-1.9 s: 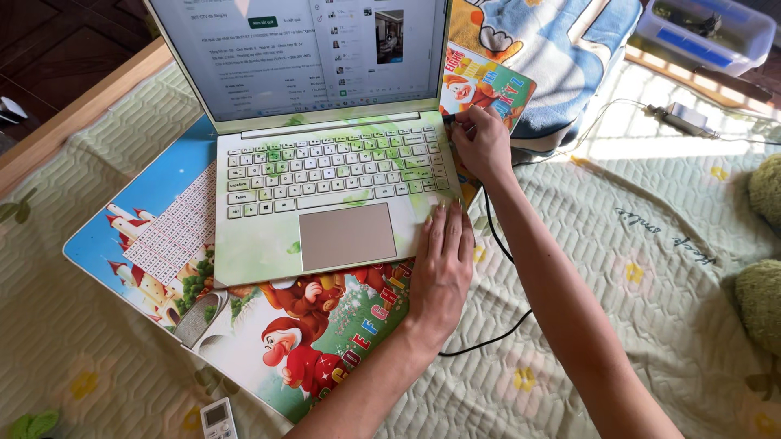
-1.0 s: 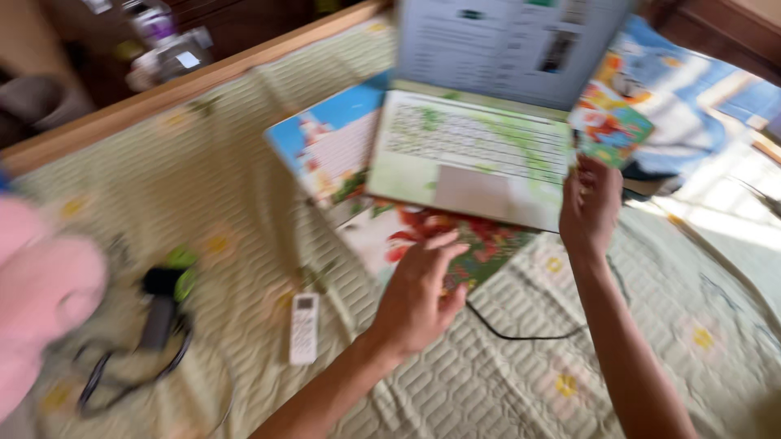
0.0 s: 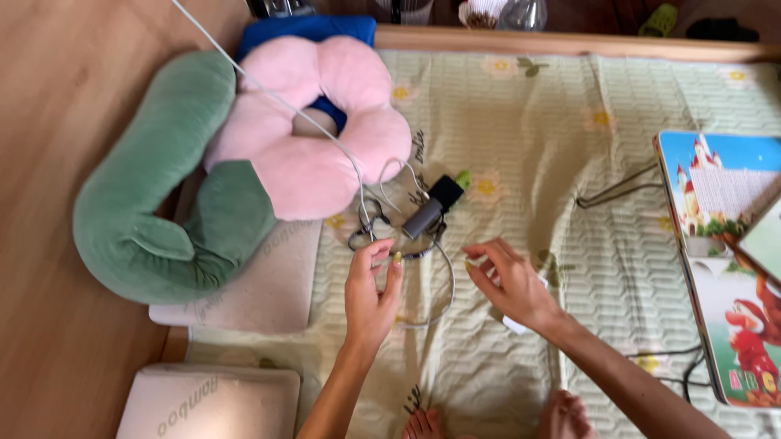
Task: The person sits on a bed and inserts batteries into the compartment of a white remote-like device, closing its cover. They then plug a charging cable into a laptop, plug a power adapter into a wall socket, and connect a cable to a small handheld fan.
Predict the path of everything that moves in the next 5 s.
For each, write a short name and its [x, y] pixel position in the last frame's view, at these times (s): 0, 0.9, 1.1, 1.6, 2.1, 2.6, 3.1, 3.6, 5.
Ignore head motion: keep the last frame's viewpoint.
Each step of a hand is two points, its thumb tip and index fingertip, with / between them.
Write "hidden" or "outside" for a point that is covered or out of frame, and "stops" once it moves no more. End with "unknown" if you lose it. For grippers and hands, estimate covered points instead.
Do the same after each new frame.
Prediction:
left hand: [398, 260]/[389, 242] [73, 365]/[46, 339] outside outside outside outside outside outside [174, 261]/[170, 241]
right hand: [471, 269]/[468, 250] [321, 262]/[308, 242] [165, 278]/[178, 252] outside outside outside outside outside [307, 165]/[312, 166]

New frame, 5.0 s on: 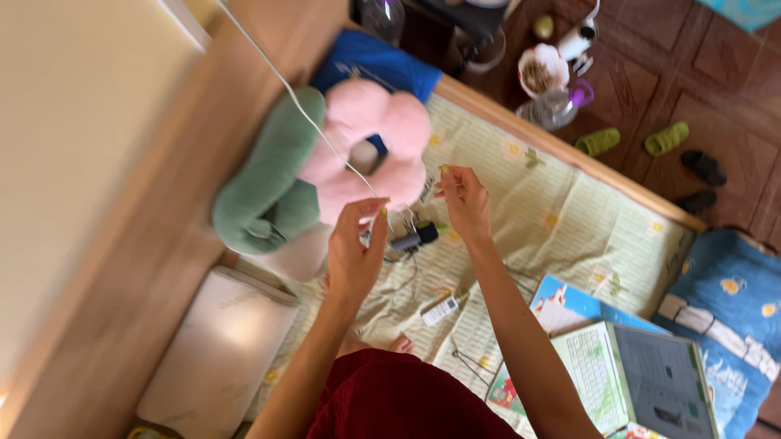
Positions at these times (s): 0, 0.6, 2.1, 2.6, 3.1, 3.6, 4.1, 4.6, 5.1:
dark handheld fan with green leaf and lanyard: [415, 237] [415, 237] [443, 198] [419, 159] [464, 152] [402, 196] [409, 186] [428, 190] [428, 190]
light grey charging cable: [364, 180] [364, 180] [366, 212] [360, 258] [352, 265] [353, 264] [357, 269] [354, 234] [354, 234]
left hand: [383, 217]/[382, 204] [414, 207]/[413, 200] [445, 197]/[440, 199] [426, 158]/[427, 161] [471, 139]/[469, 149] [413, 197]/[403, 199] [413, 199]/[396, 175] [474, 237]/[477, 224] [500, 309]/[506, 292]
right hand: [445, 174]/[445, 172] [447, 221]/[444, 223] [468, 214]/[460, 208] [474, 227]/[461, 221] [438, 221]/[432, 230] [464, 208]/[450, 213] [445, 222]/[448, 228] [476, 261]/[473, 264] [500, 383]/[494, 381]

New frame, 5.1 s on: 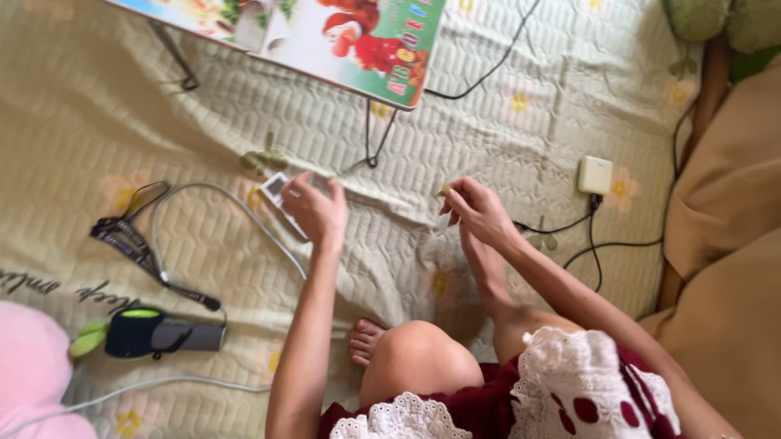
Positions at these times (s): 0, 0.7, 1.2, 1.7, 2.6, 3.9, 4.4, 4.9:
white remote control: [283, 201] [314, 184] [292, 178] [294, 167] [258, 190] [274, 183] [277, 176] [280, 173]
white battery cover: hidden [337, 202] [318, 189] [314, 180] [303, 206] [315, 214] stops
red and black battery: hidden hidden hidden hidden [285, 190] [300, 203] [303, 198] [306, 194]
red and black battery: hidden hidden hidden hidden [284, 196] [295, 206] [300, 201] [302, 198]
left hand: [333, 179]/[302, 171] [311, 188]/[301, 172] [275, 185]/[271, 162] [286, 175]/[265, 154] [243, 192]/[225, 175] [253, 191]/[276, 166] [260, 183]/[280, 161] [262, 179]/[286, 159]
right hand: [447, 192]/[444, 196] [373, 189]/[377, 188] [309, 176]/[319, 188] [308, 174]/[312, 179] [310, 192]/[314, 203] [313, 228]/[298, 184] [316, 221]/[303, 179] [318, 219]/[304, 173]

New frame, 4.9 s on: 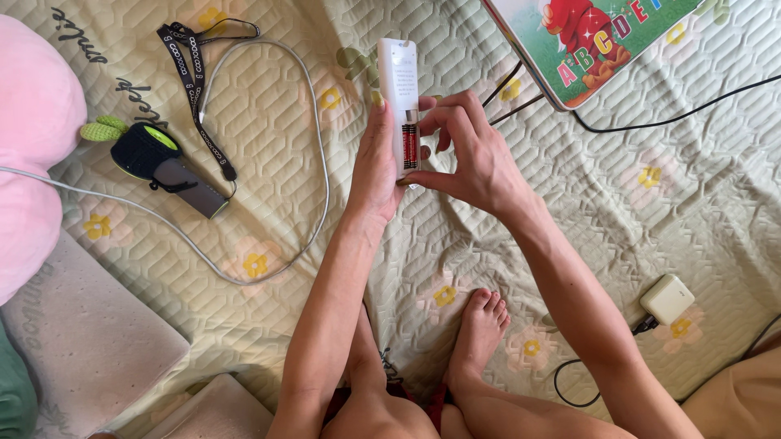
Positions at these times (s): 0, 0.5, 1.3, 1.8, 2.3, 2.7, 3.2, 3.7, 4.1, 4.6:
white remote control: [400, 107] [408, 114] [385, 122] [372, 134] [400, 137] [384, 116] [381, 108] [380, 107] [364, 140] [365, 150]
red and black battery: [414, 146] [415, 152] [415, 154] [429, 196] [432, 187] stops
red and black battery: [406, 146] [408, 151] [392, 150] [378, 160] [404, 167] [398, 151] [399, 151] [417, 155] [453, 150] [448, 158]
left hand: [381, 103]/[415, 95] [384, 110]/[415, 111] [364, 114]/[392, 100] [352, 131]/[375, 113] [378, 131]/[410, 121] [364, 121]/[393, 96] [363, 123]/[391, 94] [361, 116]/[372, 91] [366, 133]/[367, 136] [365, 154]/[341, 140]
right hand: [409, 178]/[428, 122] [407, 183]/[430, 124] [415, 155]/[423, 142] [425, 198]/[432, 189] [411, 194]/[426, 151] [408, 193]/[425, 160] [405, 173]/[408, 162] [410, 160]/[410, 152] [446, 155]/[451, 140] [455, 155]/[463, 145]

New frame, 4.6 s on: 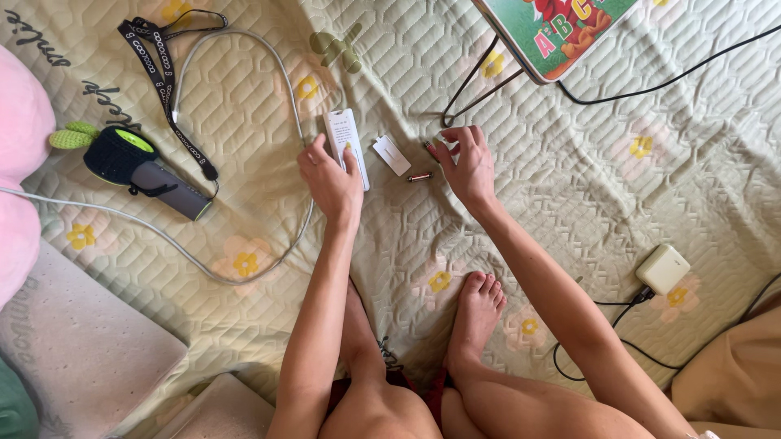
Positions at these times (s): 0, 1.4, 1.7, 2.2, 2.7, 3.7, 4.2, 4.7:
white remote control: [347, 146] [351, 127] [371, 115] [391, 109] [391, 102] [379, 109] [385, 118] [388, 121]
red and black battery: [420, 177] [416, 175] [435, 151] [393, 169] [386, 169] [378, 157] [385, 175] [395, 167]
red and black battery: [432, 149] [426, 150] [437, 164] hidden hidden [440, 146] [401, 162] [406, 156]
left hand: [346, 151]/[320, 138] [353, 129]/[358, 129] [345, 120]/[387, 110] [352, 120]/[390, 90] [373, 114]/[395, 96] [364, 112]/[388, 98] [373, 126]/[394, 112] [379, 128]/[394, 113]
right hand: [439, 145]/[447, 134] [411, 177]/[418, 161] [441, 147]/[444, 131] [406, 146]/[410, 132] [426, 158]/[414, 132] [435, 156]/[450, 147] [405, 186]/[407, 166] [411, 178]/[419, 133]

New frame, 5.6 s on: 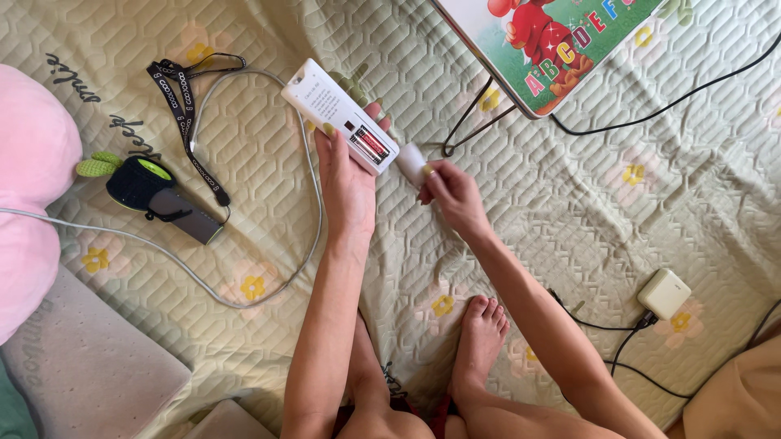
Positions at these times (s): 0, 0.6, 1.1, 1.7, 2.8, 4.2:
white remote control: [340, 117] [380, 110] [385, 116] [390, 116] [376, 122] [528, 135]
white battery cover: [412, 163] [415, 158] [420, 167] [418, 159] [380, 146] hidden
left hand: [336, 131]/[333, 102] [414, 151]/[376, 95] [416, 148]/[386, 102] [412, 141]/[396, 109] [385, 146]/[360, 114] outside
right hand: [430, 176]/[423, 175] [439, 169]/[432, 181] [445, 174]/[441, 185] [435, 167]/[443, 193] [422, 175]/[423, 179] outside

